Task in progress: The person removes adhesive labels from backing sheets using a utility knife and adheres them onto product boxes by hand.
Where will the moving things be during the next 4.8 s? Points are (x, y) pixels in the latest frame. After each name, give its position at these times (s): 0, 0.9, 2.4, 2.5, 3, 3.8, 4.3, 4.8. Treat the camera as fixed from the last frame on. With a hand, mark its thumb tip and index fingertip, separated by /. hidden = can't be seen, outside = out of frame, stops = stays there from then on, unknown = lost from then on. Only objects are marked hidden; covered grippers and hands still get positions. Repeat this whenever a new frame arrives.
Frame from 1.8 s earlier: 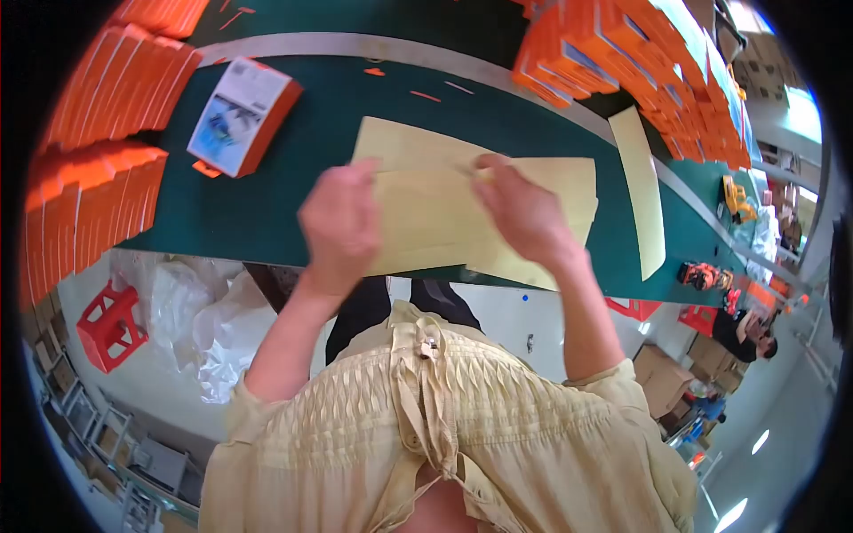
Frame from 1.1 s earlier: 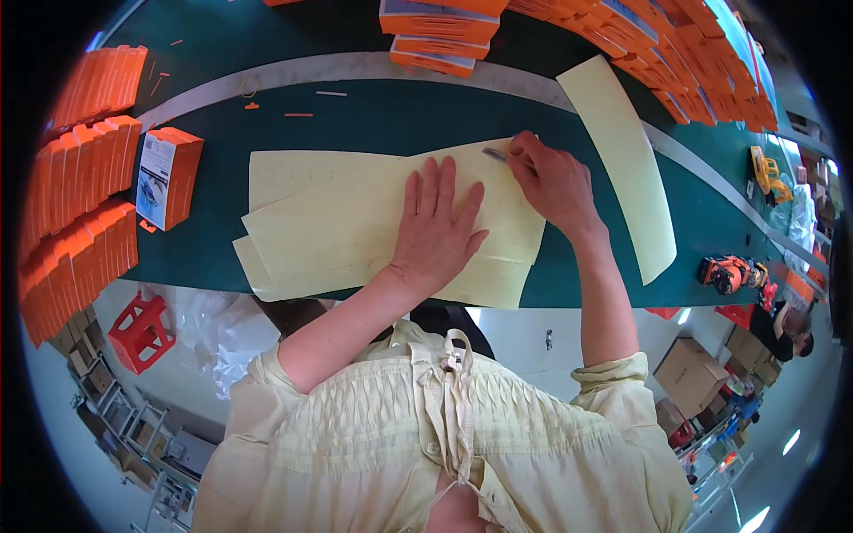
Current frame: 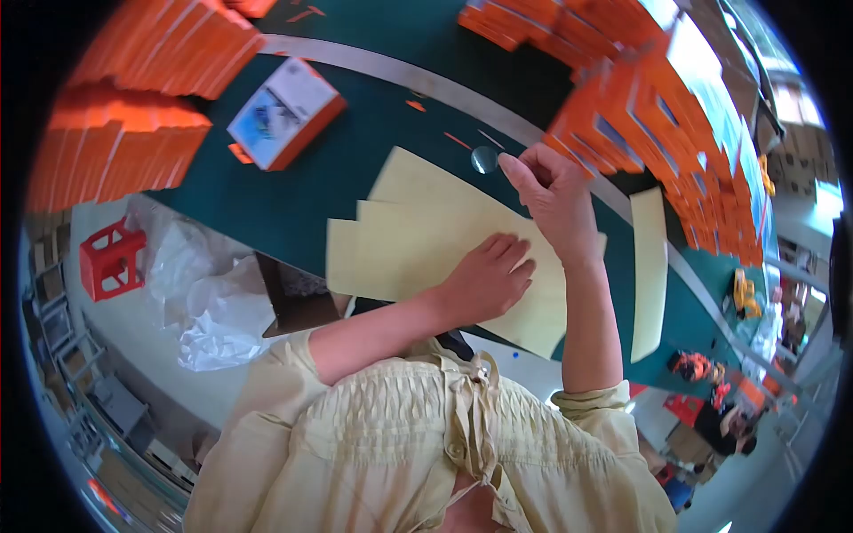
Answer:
yellow utility knife: hidden hidden (596, 298) (590, 286) (577, 270) (518, 229) (447, 187) (373, 176)
orange charger box: (284, 111) (282, 110) (504, 85) stops
orange charger box: (309, 136) (309, 136) (309, 136) (309, 136) (309, 136) (309, 136) (309, 136) (310, 113)
clear round sticker: hidden hidden hidden hidden hidden hidden (432, 165) (258, 143)
left hand: (521, 287)/(527, 261) (324, 109)/(297, 68) (533, 246)/(550, 224) (542, 292)/(563, 268) (542, 300)/(558, 269) (540, 300)/(557, 269) (417, 245)/(419, 227) (251, 145)/(255, 134)
right hand: (501, 160)/(517, 179) (327, 72)/(352, 93) (589, 305)/(594, 287) (589, 298)/(591, 282) (580, 286)/(579, 269) (581, 290)/(577, 266) (464, 224)/(444, 184) (289, 187)/(262, 153)

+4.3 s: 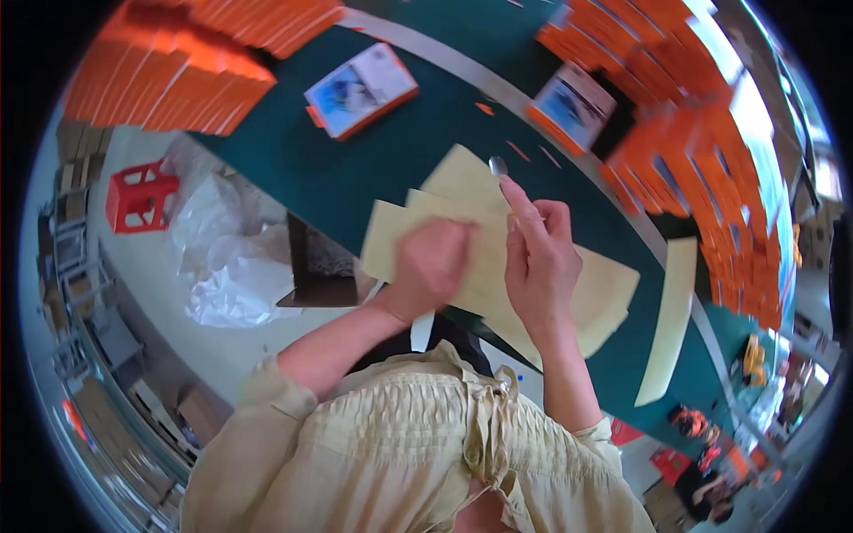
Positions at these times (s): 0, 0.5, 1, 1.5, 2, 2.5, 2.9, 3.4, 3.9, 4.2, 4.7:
yellow utility knife: (508, 191) (436, 165) (375, 148) (329, 137) (324, 135) (631, 285) (626, 285) (626, 281) (624, 282) (624, 281) hidden
clear round sticker: (497, 167) (323, 108) hidden hidden hidden hidden hidden hidden hidden hidden hidden
left hand: (464, 242)/(470, 225) (314, 109)/(319, 101) (310, 112)/(319, 100) (310, 113)/(320, 100) (312, 109)/(317, 102) (572, 313)/(598, 290) (577, 322)/(603, 294) (577, 320)/(601, 292) unknown
right hand: (516, 231)/(506, 186) (345, 158)/(325, 119) (337, 155)/(325, 118) (323, 142)/(327, 118) (334, 145)/(346, 129) (631, 292)/(629, 290) (631, 289)/(631, 286) (630, 283)/(631, 283) (627, 283)/(629, 283) (623, 280)/(627, 283) (610, 262)/(607, 283)

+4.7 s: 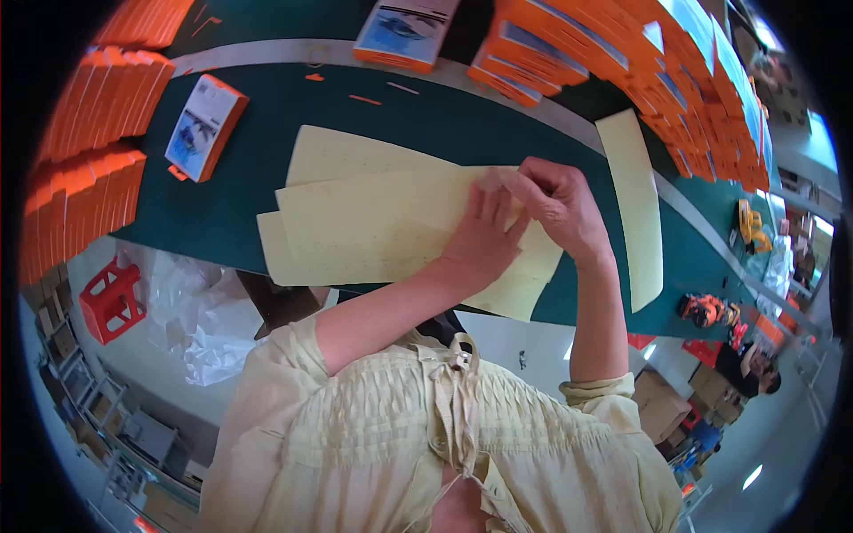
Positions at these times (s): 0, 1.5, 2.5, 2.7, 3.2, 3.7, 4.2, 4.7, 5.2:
yellow utility knife: hidden hidden (492, 282) (588, 283) (565, 253) (597, 264) (416, 372) (405, 362) (363, 370)
orange charger box: (205, 128) (208, 122) (408, 10) stops
left hand: (514, 249)/(526, 207) (233, 116)/(212, 88) outside (253, 100)/(234, 89) (246, 332)/(244, 324) (293, 337)/(299, 336) (294, 310)/(301, 312) (286, 321)/(290, 322) (185, 335)/(192, 335)
right hand: (504, 171)/(517, 196) (247, 77)/(278, 84) (484, 281)/(480, 278) (576, 260)/(567, 263) (556, 230)/(546, 236) (588, 256)/(582, 259) (408, 367)/(404, 363) (397, 358)/(395, 355) (355, 368)/(349, 363)

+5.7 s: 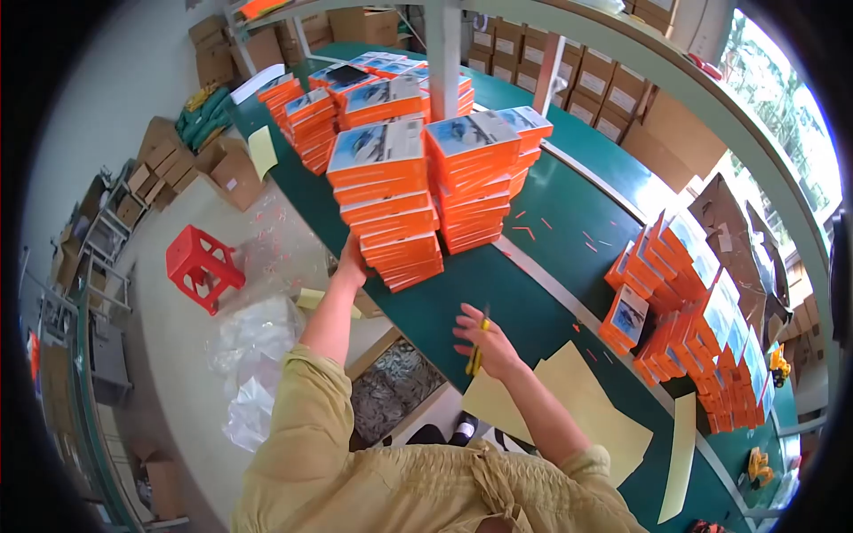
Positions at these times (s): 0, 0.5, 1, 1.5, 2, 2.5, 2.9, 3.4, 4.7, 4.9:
yellow utility knife: (478, 342) (446, 285) (444, 276) (485, 306) (536, 309) (642, 416) (624, 480) (643, 473) (661, 457) (631, 436)
tall stack of orange boxes: (386, 207) (381, 211) (383, 216) (426, 250) (511, 233) (481, 245) stops
yellow label backing sheet: (580, 413) (580, 413) (580, 413) (580, 413) (580, 413) (580, 413) (590, 418) (593, 420) (584, 449) (584, 449)
yellow label backing sheet: (500, 400) (500, 400) (500, 400) (500, 400) (500, 400) (500, 400) (500, 400) (500, 400) (580, 408) (537, 401)
left hand: (354, 225)/(370, 230) (370, 236)/(383, 233) (369, 238)/(381, 232) (419, 271)/(433, 270) (466, 253)/(485, 259) (469, 328)/(472, 325) (582, 429)/(603, 414) (565, 360)/(568, 339) (547, 345)/(544, 347) (483, 344)/(481, 347)
right hand: (465, 332)/(463, 307) (436, 280)/(437, 261) (437, 274)/(434, 267) (472, 305)/(468, 295) (526, 300)/(521, 292) (636, 414)/(637, 408) (621, 474)/(621, 469) (640, 464)/(636, 464) (653, 445)/(653, 450) (620, 429)/(620, 435)

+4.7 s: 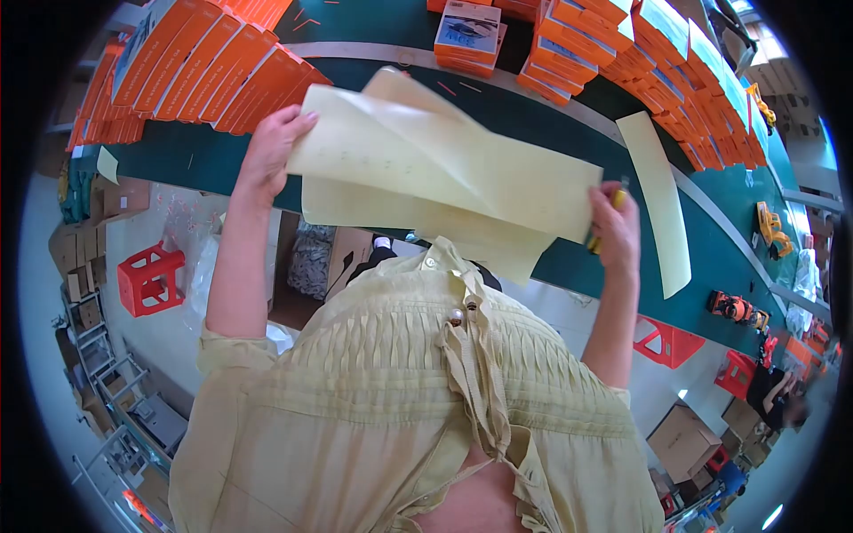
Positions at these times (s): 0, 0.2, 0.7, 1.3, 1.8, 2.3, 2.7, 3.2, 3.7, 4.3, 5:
yellow utility knife: (614, 204) (554, 180) (541, 180) (515, 211) (507, 204) (512, 178) (205, 104) (100, 114) (103, 121) (117, 114) (122, 106)
yellow label backing sheet: (446, 163) (404, 179) (399, 199) stops
clear round sticker: hidden hidden hidden hidden hidden (491, 149) (183, 58) (90, 88) hidden hidden hidden
left hand: (315, 113)/(322, 116) (282, 157)/(286, 160) (345, 167)/(345, 148) (463, 221)/(481, 190) (463, 223)/(481, 191) (463, 224)/(480, 191) (165, 160)/(161, 140) (124, 99)/(105, 87) (127, 97)/(107, 91) (127, 97)/(108, 93) (124, 92)/(112, 84)
right hand: (592, 187)/(597, 194) (530, 174)/(537, 182) (543, 189)/(542, 170) (525, 232)/(510, 208) (523, 225)/(503, 199) (518, 189)/(500, 158) (227, 113)/(177, 70) (101, 118)/(94, 92) (105, 128)/(101, 103) (114, 125)/(117, 82) (108, 106)/(117, 80)

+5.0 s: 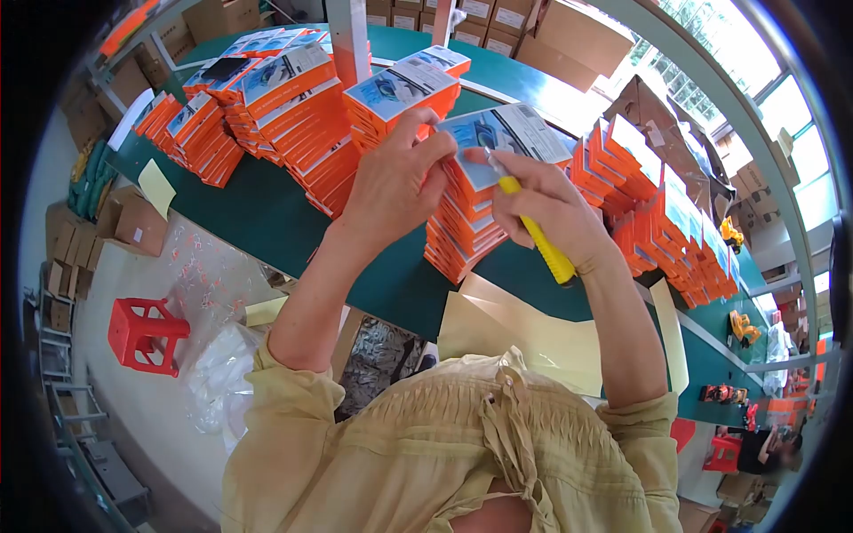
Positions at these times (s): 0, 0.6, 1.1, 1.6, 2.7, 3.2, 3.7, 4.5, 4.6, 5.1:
yellow utility knife: (533, 224) (632, 314) (645, 367) (629, 344) (603, 326) (615, 284) (629, 196) hidden hidden hidden
yellow label backing sheet: (520, 340) (520, 340) (520, 340) (533, 360) (532, 349) stops
clear round sticker: hidden hidden hidden hidden hidden (596, 307) (609, 151) hidden hidden hidden
left hand: (435, 167)/(443, 150) (448, 177)/(466, 158) (428, 177)/(465, 138) (592, 363)/(606, 344) (583, 368)/(592, 347) (583, 367)/(592, 347) (597, 264)/(616, 241) (581, 177)/(567, 113) (574, 175)/(563, 114) (554, 166)/(545, 125)
right hand: (510, 203)/(472, 161) (626, 300)/(614, 291) (650, 349)/(636, 343) (633, 345)/(628, 345) (602, 325)/(606, 324) (603, 307)/(607, 312) (622, 161)/(614, 184) (550, 123)/(558, 141) (548, 123)/(558, 142) (553, 143)/(560, 162)

